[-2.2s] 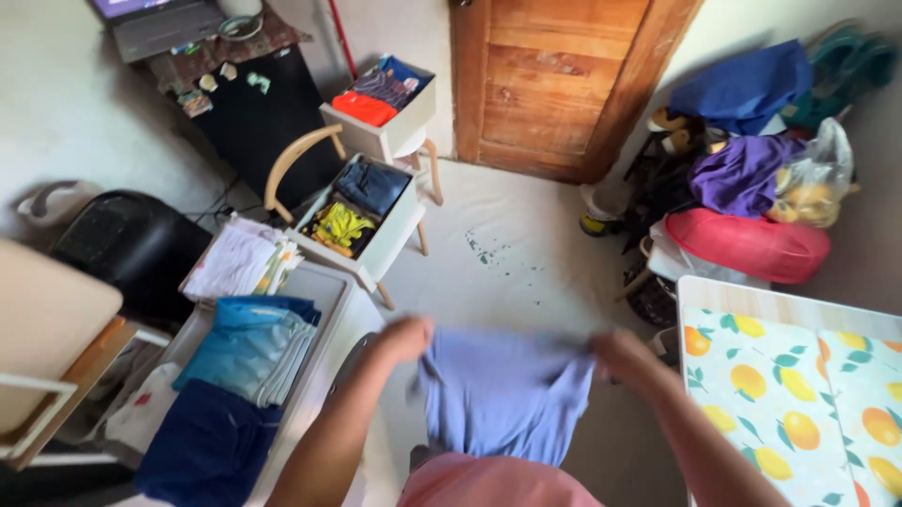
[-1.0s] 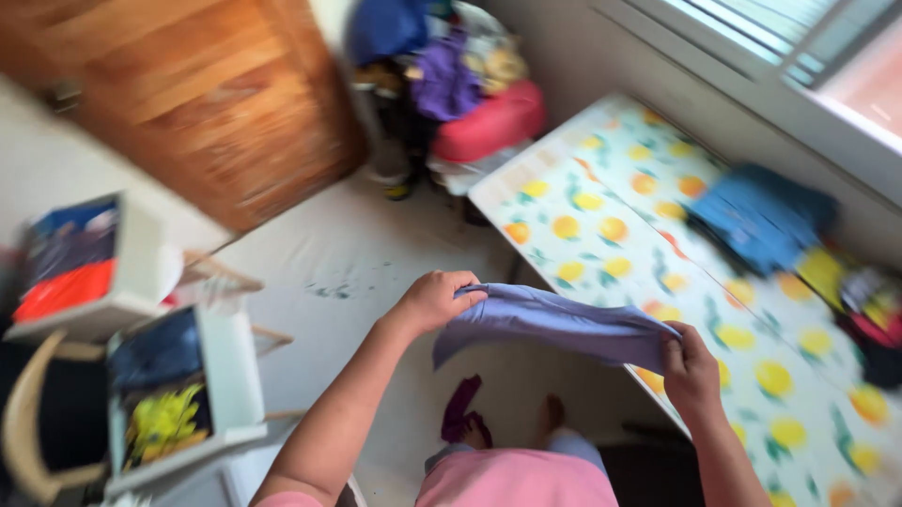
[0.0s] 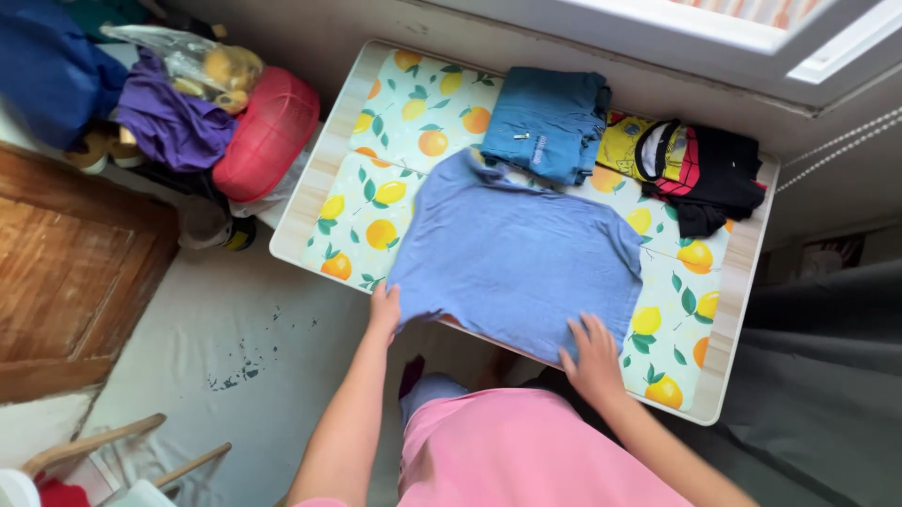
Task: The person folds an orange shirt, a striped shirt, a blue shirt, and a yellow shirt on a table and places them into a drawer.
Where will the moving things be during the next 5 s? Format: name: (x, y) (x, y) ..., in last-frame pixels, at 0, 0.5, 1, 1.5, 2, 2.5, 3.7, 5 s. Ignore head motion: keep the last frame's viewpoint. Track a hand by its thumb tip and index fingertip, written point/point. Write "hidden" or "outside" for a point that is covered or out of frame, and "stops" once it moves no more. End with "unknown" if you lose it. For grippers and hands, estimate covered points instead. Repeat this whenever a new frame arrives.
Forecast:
light blue T-shirt with wave print: (519, 261) (531, 230) (534, 207) (529, 194) (538, 180) (545, 177) (536, 178) (531, 169)
left hand: (398, 283)/(391, 277) (424, 224)/(419, 213) (467, 157)/(470, 134) (461, 151)/(460, 122) (466, 203)/(450, 168) (425, 229)/(436, 217) (436, 189)/(427, 170) (469, 205)/(465, 178)
right hand: (563, 348)/(574, 318) (603, 264)/(617, 250) (610, 183)/(623, 153) (590, 194)/(616, 155) (589, 245)/(619, 218) (632, 280)/(633, 269) (633, 224)/(643, 226) (513, 224)/(530, 193)

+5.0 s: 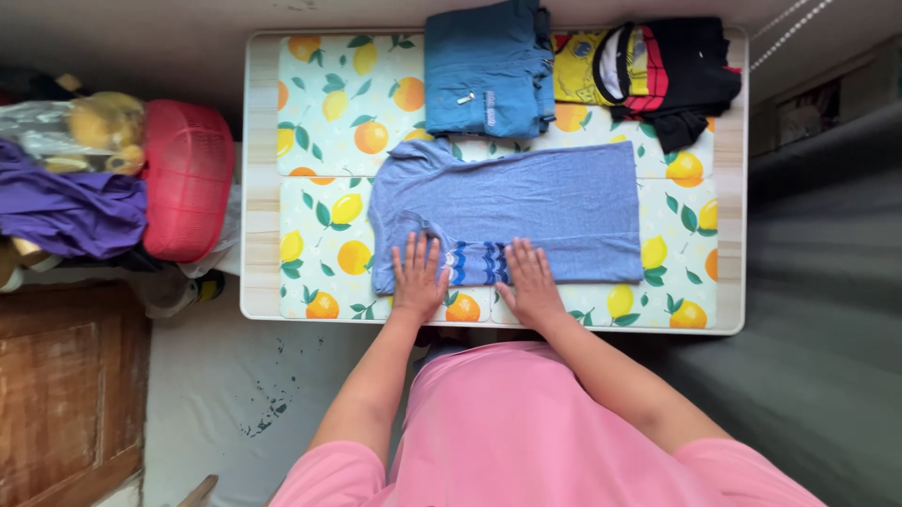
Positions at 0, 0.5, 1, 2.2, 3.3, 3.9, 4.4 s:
light blue T-shirt with wave print: (507, 215) (507, 221) (526, 231) (518, 211) (515, 238) (516, 263) (500, 273)
left hand: (447, 271)/(435, 241) (444, 273)/(427, 241) (427, 270)/(414, 240) (400, 297)/(403, 287) (415, 182)/(424, 152) (406, 277)/(411, 271) (401, 299)/(408, 288)
right hand: (502, 283)/(513, 245) (546, 266)/(556, 233) (451, 253)/(456, 244) (607, 275)/(606, 254) (615, 179)/(614, 154) (635, 254)/(629, 244) (439, 286)/(435, 251)

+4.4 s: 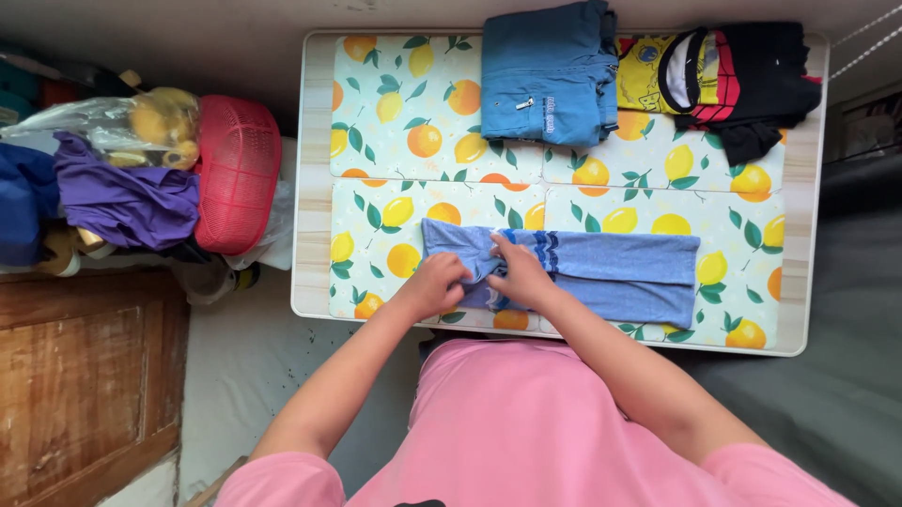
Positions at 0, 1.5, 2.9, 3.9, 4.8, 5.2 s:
light blue T-shirt with wave print: (561, 270) (559, 263) (588, 276) (632, 334) (628, 306) (621, 299)
left hand: (458, 286)/(467, 275) (463, 257)/(461, 231) (434, 256)/(458, 247) (637, 293)/(642, 284) (599, 315)/(588, 275) (602, 311)/(592, 267)
right hand: (494, 276)/(494, 241) (506, 251)/(519, 226) (454, 325)/(451, 286) (670, 361)/(666, 339) (640, 310)/(669, 269) (644, 303)/(676, 264)

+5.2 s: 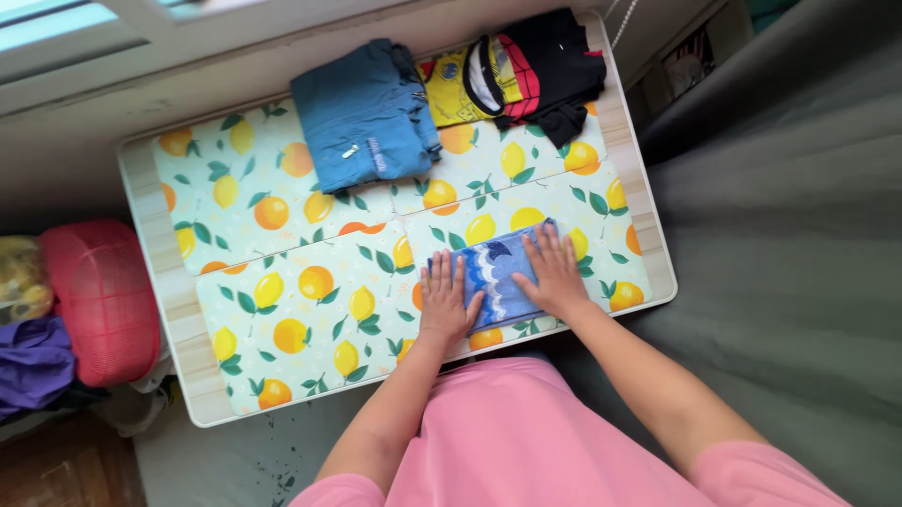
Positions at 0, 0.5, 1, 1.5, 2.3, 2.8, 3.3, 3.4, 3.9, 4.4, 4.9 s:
light blue T-shirt with wave print: (493, 279) (514, 290) (514, 370) outside outside outside outside outside outside outside outside
left hand: (480, 295)/(458, 257) (467, 291)/(446, 284) (460, 362)/(454, 358) outside outside outside outside outside outside outside outside
right hand: (516, 277)/(530, 234) (561, 268)/(588, 251) (552, 330)/(553, 314) (458, 456)/(456, 435) outside outside outside outside outside outside outside

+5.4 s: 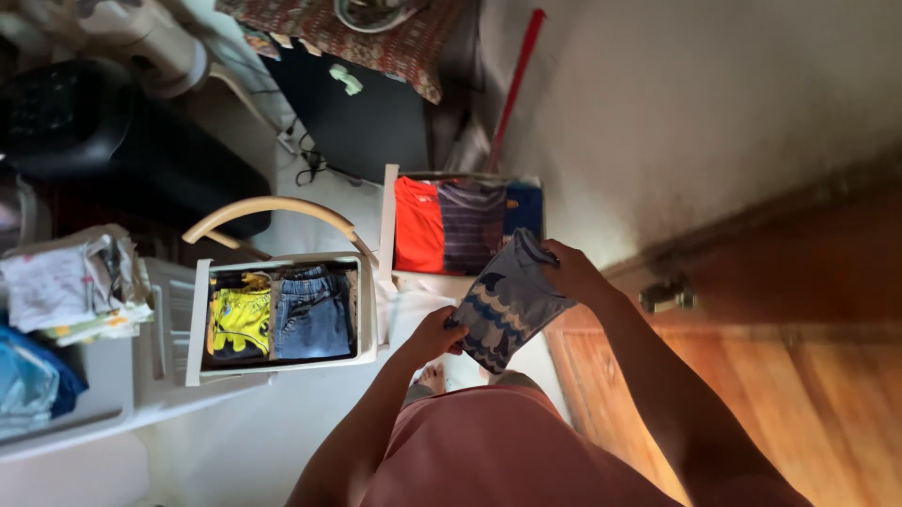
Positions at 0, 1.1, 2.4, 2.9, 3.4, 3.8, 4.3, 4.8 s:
light blue T-shirt with wave print: (510, 300) (491, 224) outside stops
left hand: (469, 328)/(466, 320) (508, 292)/(498, 271) (411, 400)/(391, 393) outside outside outside outside outside
right hand: (546, 268)/(539, 250) (507, 217)/(494, 196) (436, 334)/(409, 326) outside outside outside outside outside

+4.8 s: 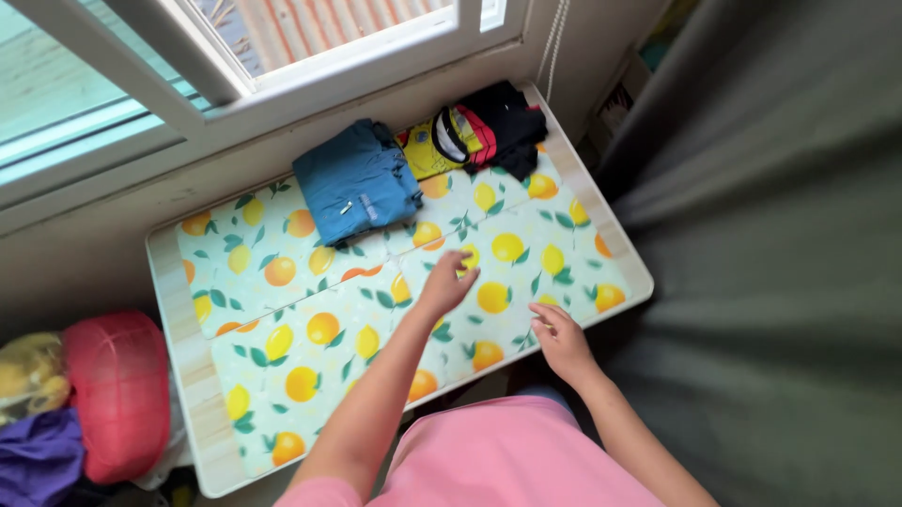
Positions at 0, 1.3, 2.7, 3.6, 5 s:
yellow cartoon-print shirt: (437, 144) (496, 307) outside outside outside
left hand: (478, 272)/(472, 258) (445, 325)/(448, 324) outside outside outside
right hand: (537, 325)/(532, 310) (520, 286)/(505, 280) outside outside outside

